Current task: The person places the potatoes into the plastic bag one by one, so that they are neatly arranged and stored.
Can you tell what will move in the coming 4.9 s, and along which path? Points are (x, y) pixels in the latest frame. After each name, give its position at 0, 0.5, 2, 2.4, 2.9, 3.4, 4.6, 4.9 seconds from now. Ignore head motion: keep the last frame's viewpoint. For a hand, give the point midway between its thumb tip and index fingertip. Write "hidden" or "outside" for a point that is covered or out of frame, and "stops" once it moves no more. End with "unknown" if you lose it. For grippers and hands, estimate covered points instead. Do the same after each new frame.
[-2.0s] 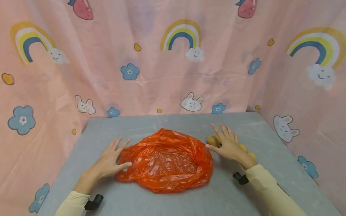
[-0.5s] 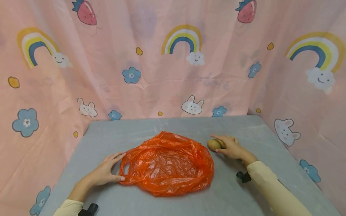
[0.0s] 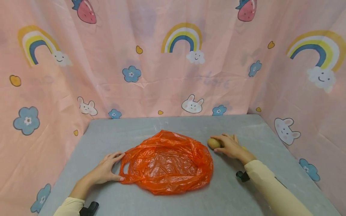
yellow potato: (214, 143) (215, 140) (188, 134) (175, 136) (162, 143) (150, 151) (142, 161) (141, 162)
right hand: (217, 142) (218, 138) (191, 134) (179, 136) (167, 143) (156, 151) (149, 160) (150, 157)

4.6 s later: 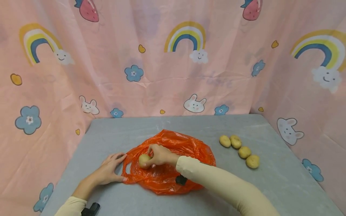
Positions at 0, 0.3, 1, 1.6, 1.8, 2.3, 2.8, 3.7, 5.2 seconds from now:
yellow potato: (225, 141) (225, 141) (225, 141) (225, 141) (225, 141) (225, 141) (225, 141) (226, 141) (226, 132)
right hand: (151, 159) (152, 157) (162, 150) (184, 137) (193, 133) (209, 130) (221, 133) (228, 140) (227, 130)

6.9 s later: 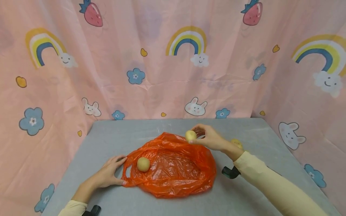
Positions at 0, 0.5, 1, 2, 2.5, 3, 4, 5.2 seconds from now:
yellow potato: (191, 136) (185, 138) (179, 141) (170, 147) (164, 152) (158, 154) (156, 162) (155, 165)
right hand: (194, 136) (189, 138) (183, 141) (174, 147) (168, 151) (163, 154) (160, 162) (160, 163)

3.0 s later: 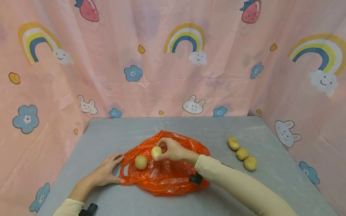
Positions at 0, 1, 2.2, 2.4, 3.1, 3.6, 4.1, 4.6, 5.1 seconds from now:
yellow potato: (156, 152) (153, 161) (153, 163) stops
right hand: (160, 153) (158, 161) (158, 161) (160, 159) (170, 150) (178, 144) (190, 136) (202, 133) (212, 130)

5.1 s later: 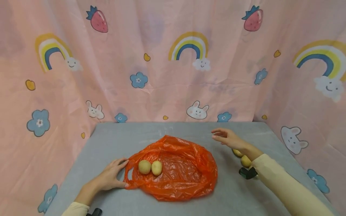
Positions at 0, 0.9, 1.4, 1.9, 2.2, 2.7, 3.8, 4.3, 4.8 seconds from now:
yellow potato: (238, 151) (238, 151) (238, 149) (237, 148) (237, 147) (231, 139) (206, 144) (190, 149) (178, 156)
right hand: (215, 134) (237, 139) (240, 146) (238, 147) (238, 145) (233, 138) (208, 143) (192, 149) (181, 155)

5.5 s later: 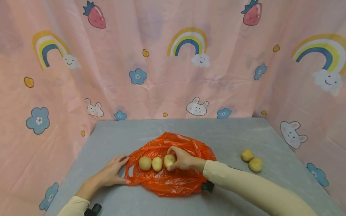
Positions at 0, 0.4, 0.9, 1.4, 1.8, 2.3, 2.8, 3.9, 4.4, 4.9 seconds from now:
right hand: (172, 162) (172, 162) (171, 162) (171, 161) (176, 153) (187, 144) (201, 141) (235, 138) (244, 139) (252, 142)

